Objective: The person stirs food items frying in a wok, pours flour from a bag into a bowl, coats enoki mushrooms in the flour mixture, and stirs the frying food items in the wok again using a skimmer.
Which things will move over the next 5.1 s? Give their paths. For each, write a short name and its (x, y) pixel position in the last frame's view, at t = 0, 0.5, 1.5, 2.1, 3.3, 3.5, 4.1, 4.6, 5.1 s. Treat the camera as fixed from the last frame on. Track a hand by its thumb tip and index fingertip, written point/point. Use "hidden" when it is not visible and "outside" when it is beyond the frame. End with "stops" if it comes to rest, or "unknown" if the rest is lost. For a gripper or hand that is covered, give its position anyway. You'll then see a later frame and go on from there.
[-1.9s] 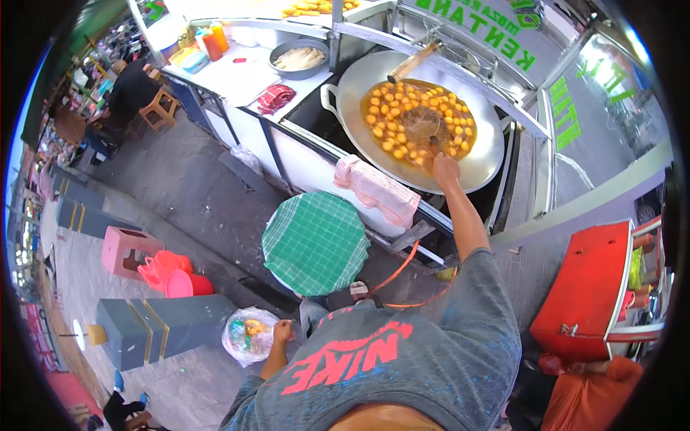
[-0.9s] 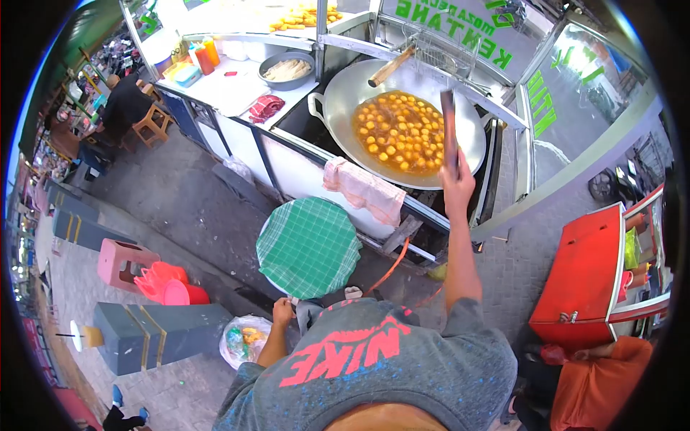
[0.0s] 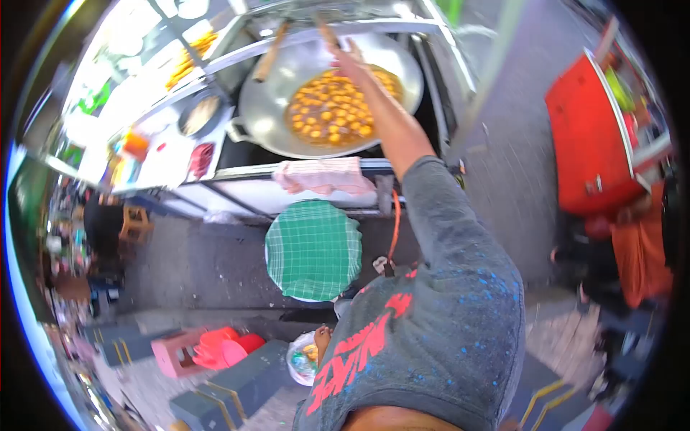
pink towel: (321, 176) (321, 176) (320, 178) (299, 180) stops
left hand: (327, 326)/(328, 327) (320, 297)/(325, 301) (281, 193)/(269, 190) (250, 174)/(240, 179) (344, 357)/(349, 365) (345, 357)/(350, 364) (323, 331)/(326, 337) (266, 320)/(273, 321) (222, 297)/(223, 297)
right hand: (325, 48)/(350, 42) (379, 253)/(382, 253) (347, 174)/(350, 169) (333, 173)/(332, 166) (423, 189)/(427, 188) (420, 184)/(422, 183) (404, 229)/(400, 230) (335, 258)/(338, 254) (270, 290)/(273, 285)

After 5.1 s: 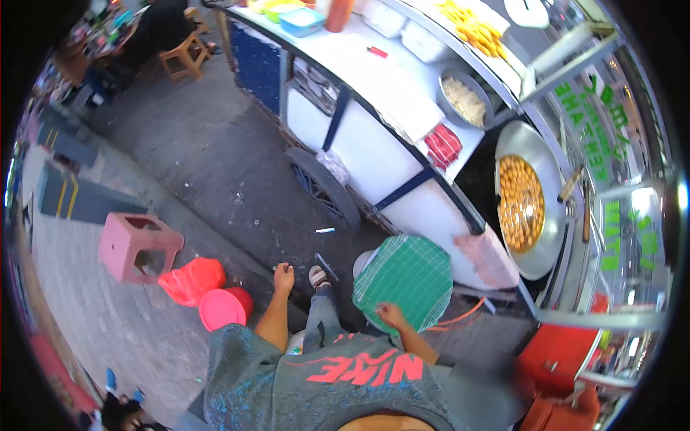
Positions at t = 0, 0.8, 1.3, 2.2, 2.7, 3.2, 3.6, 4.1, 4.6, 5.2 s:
green checkered cloth: (403, 283) (403, 283) (404, 285) (501, 309) (397, 245) (375, 154) (551, 76) hidden hidden hidden
left hand: (290, 266)/(287, 265) (278, 255)/(277, 255) (272, 222)/(268, 225) (422, 266)/(434, 249) (408, 232)/(422, 236) (378, 136)/(390, 127) (404, 67)/(424, 61) (340, 98)/(341, 91) (351, 91)/(351, 87) (350, 118)/(343, 130)
right hand: (377, 311)/(378, 306) (376, 305)/(380, 306) (369, 305)/(368, 304) (543, 345)/(547, 339) (399, 243)/(423, 246) (372, 141)/(401, 135) (534, 47)/(555, 44) unknown

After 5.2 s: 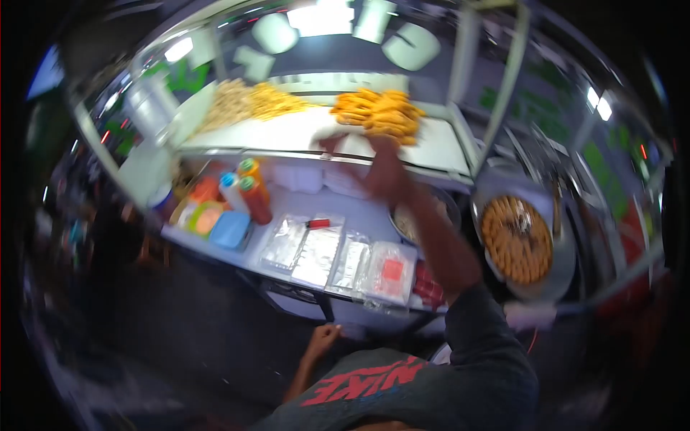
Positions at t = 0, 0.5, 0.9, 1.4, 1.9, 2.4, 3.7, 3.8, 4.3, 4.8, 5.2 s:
left hand: (339, 326)/(340, 336) (344, 367)/(343, 363) (364, 396)/(356, 391) outside outside outside outside outside outside outside unknown
right hand: (331, 166)/(331, 138) (383, 418)/(383, 416) outside outside outside outside outside outside outside outside outside

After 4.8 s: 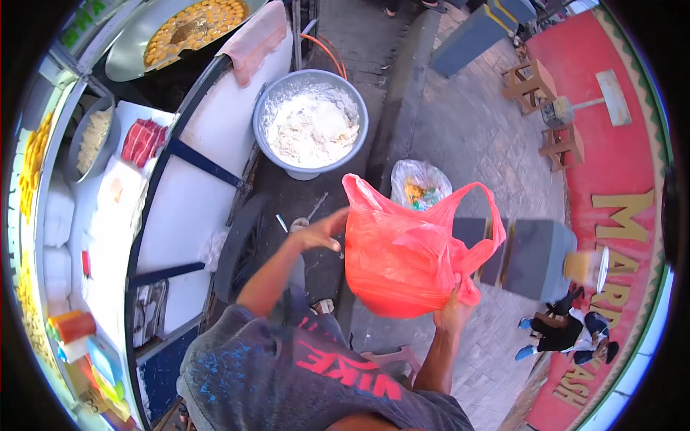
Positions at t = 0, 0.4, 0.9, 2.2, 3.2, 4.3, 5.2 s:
red plastic bag of flour: (404, 256) (360, 194) (341, 189) (345, 185) (345, 189) (344, 197) (376, 266)
right hand: (455, 274)/(451, 268) (381, 164)/(383, 157) (343, 133)/(340, 133) (344, 125)/(338, 124) (352, 135)/(344, 134) (364, 170)/(359, 164) (415, 298)/(415, 290)

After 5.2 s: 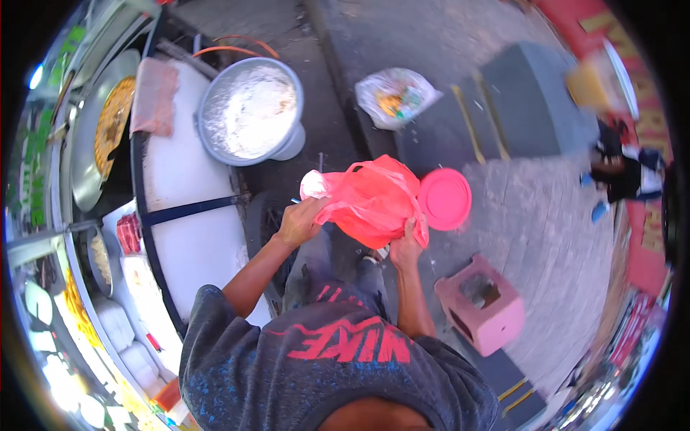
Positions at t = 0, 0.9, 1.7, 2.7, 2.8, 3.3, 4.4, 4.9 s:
red plastic bag of flour: (369, 201) (455, 259) (447, 249) (450, 252) (452, 253) (445, 256) (443, 246) (427, 233)
left hand: (327, 219)/(328, 204) (458, 267)/(461, 266) (448, 265)/(447, 265) (464, 241)/(460, 238) (464, 239)/(464, 237) (469, 249)/(469, 239) (444, 246)/(437, 235) (318, 207)/(323, 205)
right hand: (412, 218)/(411, 209) (493, 286)/(493, 281) (492, 268)/(490, 269) (478, 285)/(474, 288) (490, 288)/(486, 287) (471, 303)/(467, 301) (477, 263)/(483, 262) (374, 198)/(376, 188)

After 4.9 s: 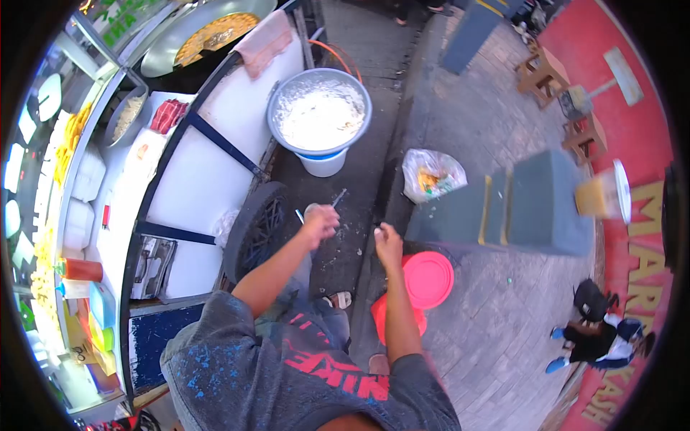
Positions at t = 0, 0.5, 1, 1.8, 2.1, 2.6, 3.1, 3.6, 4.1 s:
left hand: (331, 208)/(333, 211) (295, 148)/(292, 151) (293, 149)/(287, 152) (218, 170)/(234, 174) (224, 229)/(226, 240) (252, 227)/(252, 230) (334, 120)/(331, 121) (324, 98)/(323, 97) (314, 63)/(306, 56)
right hand: (378, 231)/(383, 224) (348, 132)/(357, 135) (347, 142)/(354, 142) (295, 138)/(299, 136) (319, 114)/(324, 116) (328, 117)/(329, 113) (337, 122)/(334, 123) (334, 109)/(331, 112) (312, 89)/(315, 91)

